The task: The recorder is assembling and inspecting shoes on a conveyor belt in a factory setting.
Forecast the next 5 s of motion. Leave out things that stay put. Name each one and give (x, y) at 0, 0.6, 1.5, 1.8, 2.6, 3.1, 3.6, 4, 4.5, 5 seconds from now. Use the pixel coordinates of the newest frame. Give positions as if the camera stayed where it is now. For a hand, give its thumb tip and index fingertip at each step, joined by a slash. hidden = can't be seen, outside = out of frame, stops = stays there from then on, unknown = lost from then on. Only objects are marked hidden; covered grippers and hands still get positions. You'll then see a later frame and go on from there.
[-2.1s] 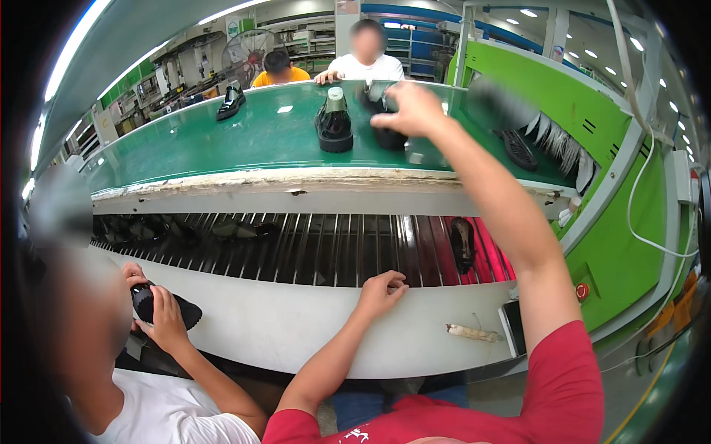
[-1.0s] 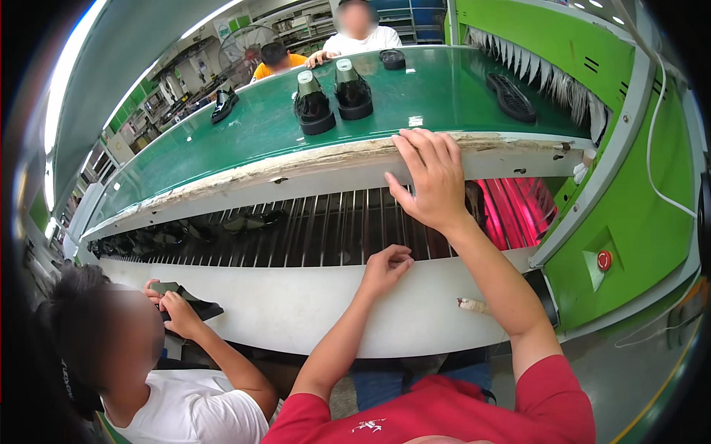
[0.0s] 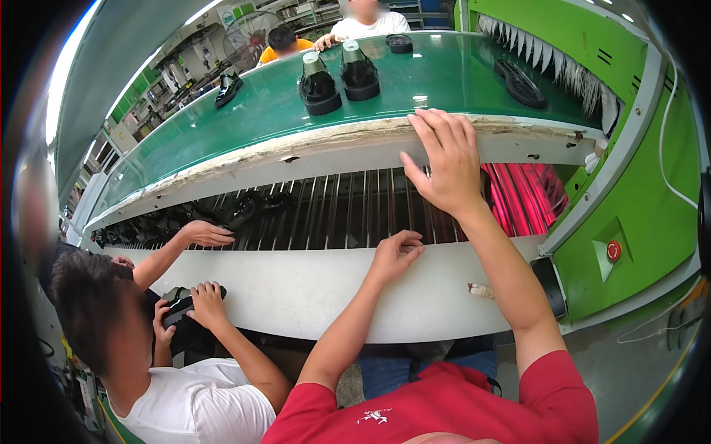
black shoe with sole on green last: (358, 73) (358, 73) (358, 73) (358, 73) (358, 73) (358, 73) (358, 73) (333, 80) (338, 36) (313, 56)
black rubber sole: (520, 83) (520, 83) (520, 83) (506, 76) (453, 147) (422, 243) (452, 263) (453, 272) (456, 274) (459, 263)
left hand: (421, 248)/(419, 237) (421, 249)/(419, 237) (421, 247)/(419, 237) (423, 247)/(421, 237) (419, 240)/(419, 234) (411, 233)/(412, 208) (381, 141)/(361, 114) (343, 69)/(329, 46) (336, 20)/(327, 12) (389, 66)/(390, 60)

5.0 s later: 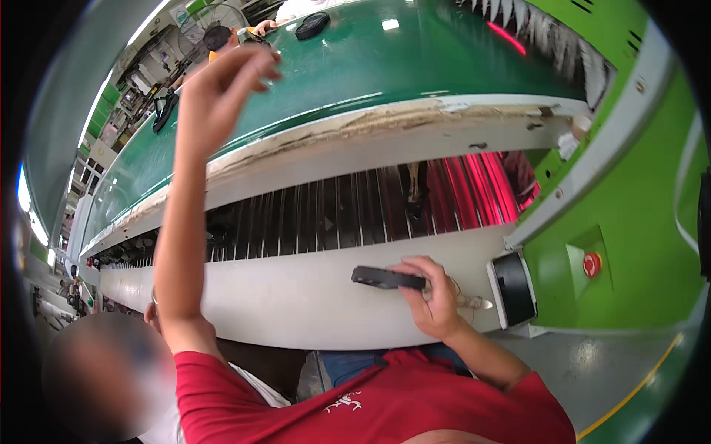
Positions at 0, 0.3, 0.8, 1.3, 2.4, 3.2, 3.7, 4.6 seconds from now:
black rubber sole: (389, 279) (387, 287) (368, 317) (354, 322) (351, 291) (336, 301) (336, 301) (346, 290)
glossy black strap shoe upper on green last: (414, 188) (414, 188) (414, 188) (414, 188) (395, 223) (382, 304) (384, 300) (383, 266)
left hand: (264, 70)/(271, 59) (382, 300)/(382, 276) (367, 337)/(364, 322) (331, 268)/(343, 252) (336, 246)/(328, 240) (385, 279)/(375, 255) (385, 284)/(376, 253) (345, 237)/(335, 232)
right hand: (400, 288)/(406, 261) (394, 286)/(402, 264) (392, 332)/(396, 310) (378, 265)/(365, 262) (434, 221)/(420, 224) (383, 348)/(413, 279) (384, 328)/(411, 279) (377, 307)/(406, 264)

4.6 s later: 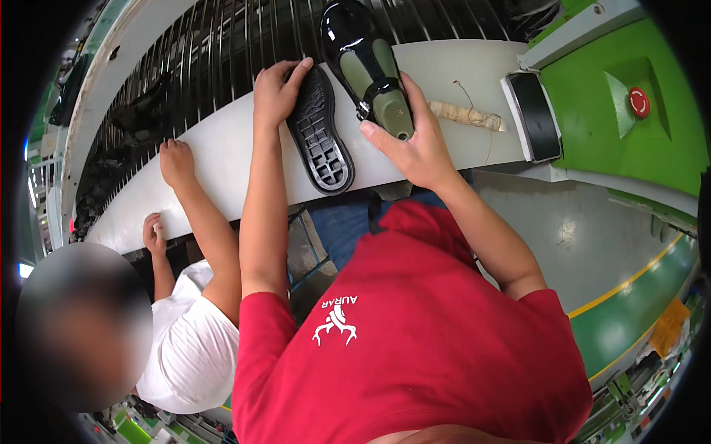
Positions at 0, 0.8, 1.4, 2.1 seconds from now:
black rubber sole: (319, 129) (310, 128) (315, 112) (301, 123)
glossy black strap shoe upper on green last: (367, 69) (379, 79) (396, 72) (332, 184)
left hand: (309, 61)/(295, 63) (264, 53)/(273, 60) (253, 53)/(271, 48) (331, 169)/(279, 72)
right hand: (364, 130)/(394, 75) (387, 127)/(398, 93) (400, 136)/(421, 85) (382, 241)/(399, 162)

